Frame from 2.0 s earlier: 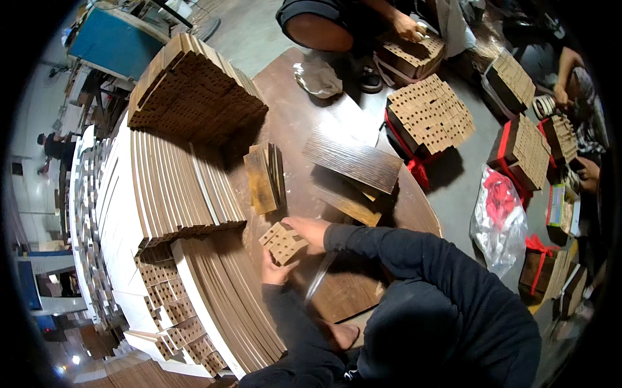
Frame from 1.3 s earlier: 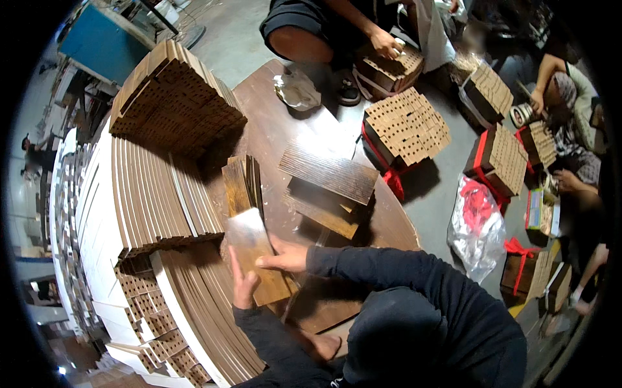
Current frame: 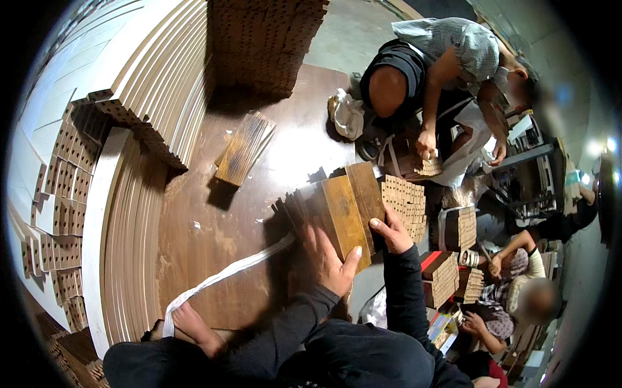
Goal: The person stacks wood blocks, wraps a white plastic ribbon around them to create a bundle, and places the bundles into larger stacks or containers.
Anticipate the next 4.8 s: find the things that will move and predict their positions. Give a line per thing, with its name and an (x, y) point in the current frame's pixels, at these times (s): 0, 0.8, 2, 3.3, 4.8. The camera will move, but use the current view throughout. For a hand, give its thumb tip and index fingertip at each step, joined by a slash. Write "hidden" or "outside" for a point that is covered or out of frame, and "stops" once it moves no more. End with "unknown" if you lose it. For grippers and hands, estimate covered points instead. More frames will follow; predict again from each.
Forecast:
handful of wood blocks: (342, 215) (320, 223) stops
handful of wood blocks: (245, 148) (245, 148) (245, 148) (233, 188) (192, 257)
left hand: (356, 251)/(314, 220) (275, 249)/(251, 234) (275, 246)/(253, 245) (231, 204)/(224, 193) (213, 280)/(191, 252)
right hand: (371, 221)/(371, 198) (380, 216)/(374, 201) (345, 216)/(352, 187) (263, 308)/(249, 279) (219, 275)/(207, 215)

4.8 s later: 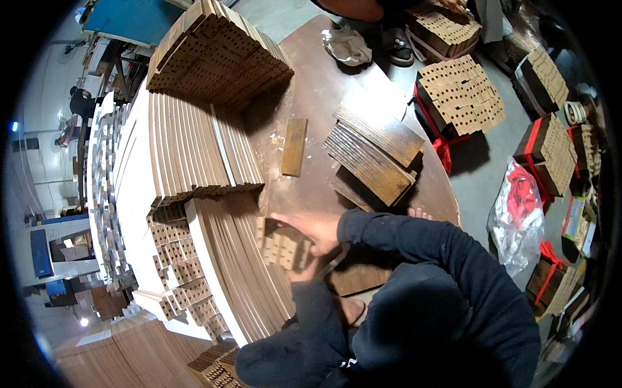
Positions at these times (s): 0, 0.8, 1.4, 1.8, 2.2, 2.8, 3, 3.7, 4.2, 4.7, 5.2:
handful of wood blocks: (286, 246) (316, 254) (298, 237) (353, 201) (370, 199) (353, 197) (353, 197) hidden hidden hidden hidden
white plastic ribbon: (333, 262) (333, 262) (333, 262) (333, 262) (333, 262) (313, 288) (325, 227) (333, 205) (381, 165) (368, 178) (337, 175)
left hand: (318, 256)/(294, 242) (298, 249)/(281, 235) (297, 248)/(302, 224) (352, 209)/(346, 194) (330, 205)/(344, 186) (350, 225)/(344, 217) (319, 236)/(313, 221) (357, 140)/(360, 126) (379, 147)/(363, 110) (356, 165)/(359, 127) (314, 164)/(313, 144)
right hand: (312, 251)/(276, 212) (309, 222)/(297, 244) (304, 238)/(301, 193) (380, 139)/(381, 104) (396, 108)/(387, 100) (407, 122)/(399, 120) (402, 119)/(402, 116) (358, 144)/(341, 124) (375, 121)/(355, 123) (335, 120)/(321, 137) (331, 120)/(333, 146)

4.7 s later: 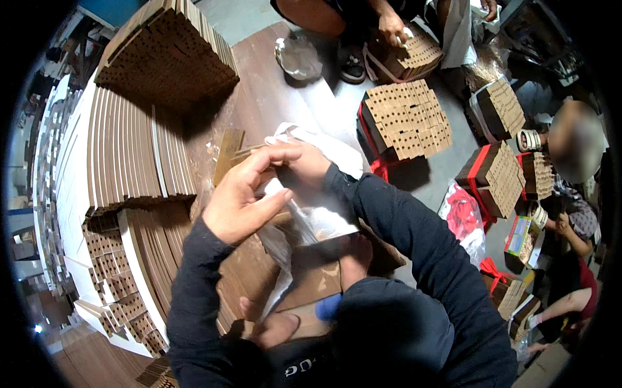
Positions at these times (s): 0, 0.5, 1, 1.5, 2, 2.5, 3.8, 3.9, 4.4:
white plastic ribbon: (301, 199) (270, 193) (286, 194) (279, 195) (270, 203) (275, 186) (295, 185) (309, 178) (299, 173)
left hand: (287, 191)/(295, 151) (244, 185)/(244, 164) (256, 196)/(249, 186) (253, 127)/(241, 117) (237, 214)/(225, 203) (236, 196)/(223, 180) (296, 188)/(282, 169) (292, 185)/(275, 166) (285, 166)/(290, 156)
right hand: (273, 136)/(256, 153) (268, 137)/(266, 164) (260, 173)/(254, 197) (275, 195)/(269, 193) (275, 189)/(268, 185) (280, 179)/(278, 179) (335, 141)/(305, 143) (350, 137)/(315, 140) (284, 172)/(282, 141)

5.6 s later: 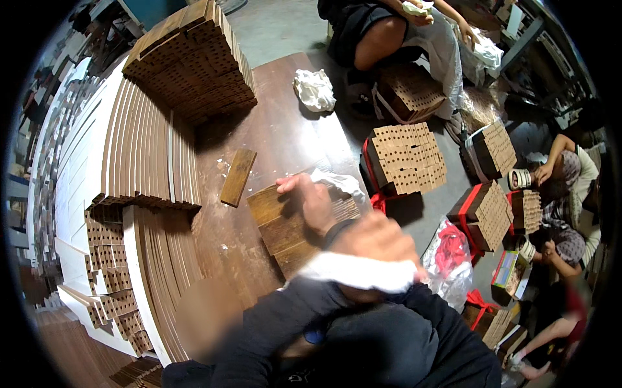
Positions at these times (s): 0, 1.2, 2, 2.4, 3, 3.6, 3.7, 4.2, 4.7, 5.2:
stack of dark wood blocks: (296, 221) (296, 221) (302, 229) (331, 214) (286, 204) (294, 210) stops
white plastic ribbon: (355, 272) (307, 195) (305, 168) (348, 118) (330, 164) (321, 194) (328, 195) (327, 206) (327, 213) (320, 220)
left hand: (400, 259)/(384, 243) (274, 215)/(275, 198) (261, 167)/(269, 160) (317, 192)/(322, 185) (329, 254)/(324, 264) (332, 259)/(327, 264) (329, 261)/(324, 265) (333, 274)/(321, 272) (327, 312)/(325, 306) (322, 331)/(320, 324)
right hand: (280, 189)/(276, 196) (291, 195)/(293, 214) (359, 167)/(354, 187) (449, 112)/(456, 183) (316, 154)/(314, 173) (318, 196)/(314, 190) (316, 202)/(314, 195) (316, 195)/(316, 189) (308, 205)/(312, 205) (305, 218)/(313, 203)

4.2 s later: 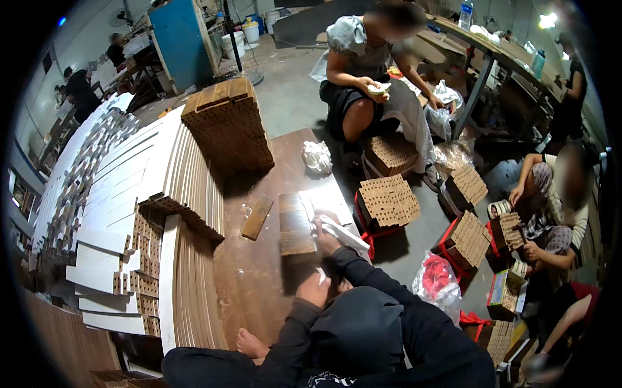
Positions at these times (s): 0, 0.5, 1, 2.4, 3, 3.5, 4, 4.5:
white plastic ribbon: (326, 228) (328, 236) (323, 242) (290, 244) (301, 251) (294, 268) (310, 243) (316, 249)
left hand: (330, 280)/(321, 283) (326, 316)/(325, 312) (322, 328)/(320, 324) (276, 212)/(278, 197) (322, 272)/(315, 272) (300, 248)/(302, 238) (309, 285)/(305, 294) (247, 268)/(253, 265)
right hand: (318, 220)/(317, 218) (312, 231)/(315, 233) (310, 240)/(315, 230) (291, 235)/(292, 244) (306, 243)/(299, 241) (304, 246)/(295, 240) (313, 214)/(307, 211) (353, 204)/(349, 196)

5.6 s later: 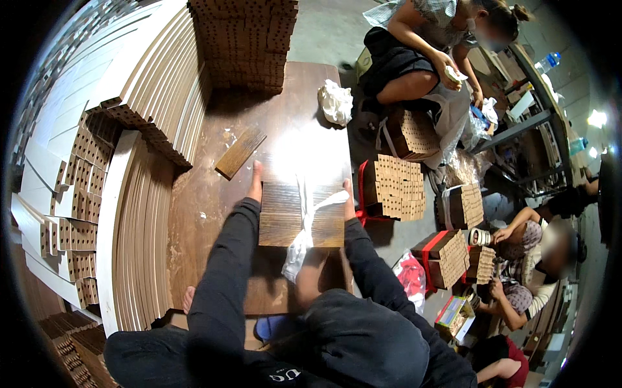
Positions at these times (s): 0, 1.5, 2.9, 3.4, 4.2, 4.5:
white plastic ribbon: (307, 218) (306, 211) (302, 200) (281, 194) (284, 207) (277, 237)
left hand: (248, 163)/(256, 164) (303, 226)/(301, 233) (288, 251)/(287, 250) (289, 254)/(287, 258) (298, 253)/(295, 252) (298, 254)/(296, 256)
right hand: (361, 180)/(350, 177) (311, 221)/(314, 189) (313, 220)/(307, 226) (291, 197)/(292, 197) (302, 239)/(300, 227) (309, 249)/(297, 239)

